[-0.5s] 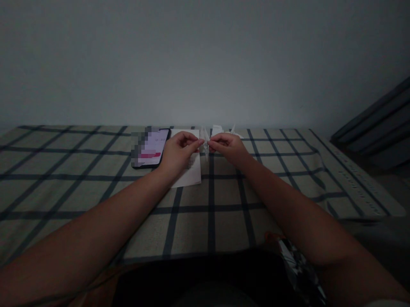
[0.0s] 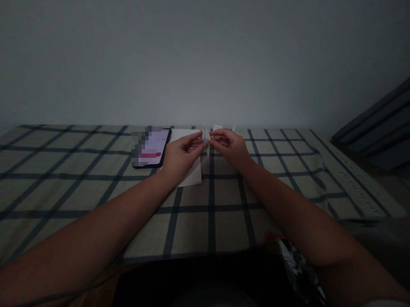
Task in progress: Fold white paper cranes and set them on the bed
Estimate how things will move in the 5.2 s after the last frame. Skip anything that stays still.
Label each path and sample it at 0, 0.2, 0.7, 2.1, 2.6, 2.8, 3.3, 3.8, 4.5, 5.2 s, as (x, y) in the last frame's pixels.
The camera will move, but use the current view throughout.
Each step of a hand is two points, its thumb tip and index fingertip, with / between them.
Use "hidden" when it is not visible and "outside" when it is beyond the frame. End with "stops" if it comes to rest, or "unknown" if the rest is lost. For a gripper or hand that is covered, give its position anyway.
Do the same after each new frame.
left hand: (207, 145)/(203, 134) (204, 143)/(201, 131) (203, 145)/(205, 138) (208, 144)/(204, 144) (207, 147)/(204, 138) (208, 147)/(206, 140) (210, 142)/(208, 141) (210, 146)/(207, 142) (208, 146)/(202, 140) (209, 144)/(203, 151)
right hand: (208, 143)/(209, 136) (209, 144)/(208, 139) (207, 148)/(206, 144) (207, 144)/(210, 144) (206, 147)/(209, 144) (208, 143)/(214, 138) (209, 142)/(213, 129) (209, 145)/(210, 131) (209, 144)/(209, 135) (207, 146)/(208, 143)

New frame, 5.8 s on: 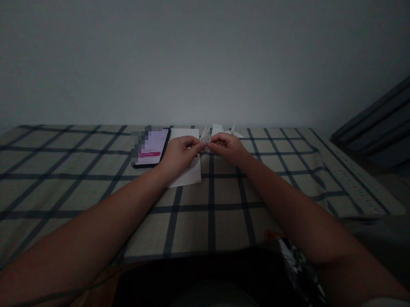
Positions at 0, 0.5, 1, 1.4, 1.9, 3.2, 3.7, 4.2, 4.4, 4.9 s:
left hand: (208, 144)/(204, 150) (207, 144)/(205, 140) (208, 145)/(207, 143) (209, 145)/(205, 144) (206, 143)/(204, 145) (207, 143)/(206, 141) (207, 143)/(203, 136) (207, 143)/(201, 135) (208, 144)/(202, 135) (210, 147)/(204, 137)
right hand: (207, 145)/(210, 146) (207, 146)/(208, 139) (210, 141)/(214, 136) (208, 142)/(210, 142) (210, 141)/(211, 143) (208, 145)/(210, 145) (210, 144)/(210, 144) (209, 147)/(211, 148) stops

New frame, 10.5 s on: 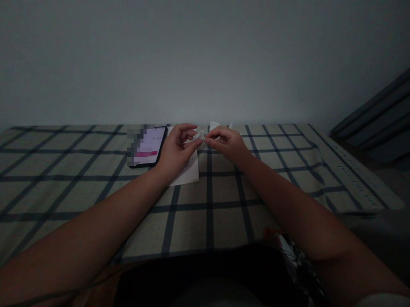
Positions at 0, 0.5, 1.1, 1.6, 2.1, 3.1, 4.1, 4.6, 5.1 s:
white paper crane: (200, 137) (203, 137) (204, 137) (203, 140) (203, 140) stops
left hand: (204, 143)/(195, 128) (204, 140)/(200, 135) (206, 142)/(200, 141) (206, 143)/(204, 139) (198, 136)/(197, 136) (202, 141)/(201, 139) (201, 143)/(202, 134) (202, 144)/(205, 139) (203, 143)/(198, 141)

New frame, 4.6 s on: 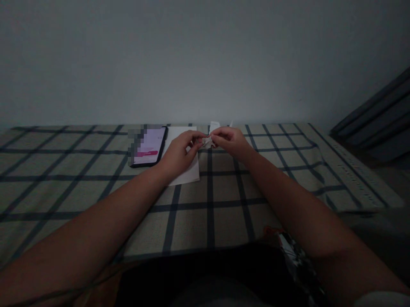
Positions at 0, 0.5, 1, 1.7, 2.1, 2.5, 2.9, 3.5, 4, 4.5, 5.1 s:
white paper crane: (207, 142) (206, 140) (205, 139) (203, 137) (202, 141) (201, 141) (203, 136) stops
left hand: (202, 144)/(206, 138) (203, 143)/(198, 140) (206, 141)/(202, 145) (201, 138)/(198, 143) (201, 142)/(197, 145) (203, 140)/(199, 148) (202, 136)/(199, 141) (195, 137)/(196, 137) (193, 136)/(195, 135) (189, 135)/(189, 136) (188, 132)/(185, 135)
right hand: (210, 137)/(211, 142) (208, 140)/(211, 144) (204, 139)/(207, 142) (206, 134)/(210, 137) (204, 140)/(203, 141) (204, 140)/(203, 139) (205, 136)/(205, 136) (207, 136)/(206, 136) (211, 134)/(208, 129) (215, 134)/(213, 129) (213, 132)/(212, 130)

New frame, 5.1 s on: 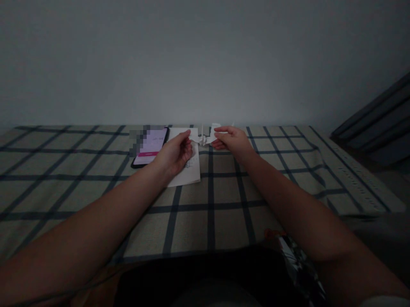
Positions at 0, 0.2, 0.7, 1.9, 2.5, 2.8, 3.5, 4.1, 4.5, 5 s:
white paper crane: (203, 139) (203, 139) (213, 139) (228, 134) hidden hidden (248, 138) stops
white paper sheet: (188, 165) (188, 165) (188, 165) (188, 165) (188, 165) (188, 165) (188, 165) (186, 150) (193, 138) (203, 131)
white paper notepad: (189, 174) (189, 174) (189, 174) (189, 174) (189, 174) (189, 174) (189, 174) (191, 174) (192, 171) (200, 166)
left hand: (189, 133)/(187, 136) (189, 133)/(188, 137) (191, 131)/(194, 138) (203, 141)/(204, 147) (205, 142)/(205, 147) (209, 147)/(207, 152) (196, 137)/(198, 141) (209, 153)/(209, 153) (202, 149)/(200, 153) (203, 158)/(199, 141)
right hand: (214, 134)/(213, 132) (215, 133)/(213, 131) (225, 136)/(220, 132) (233, 138)/(230, 138) (249, 136)/(246, 136) (243, 136)/(243, 133) (190, 185)/(186, 175) (198, 158)/(200, 158) (207, 141)/(212, 142) (215, 130)/(220, 133)

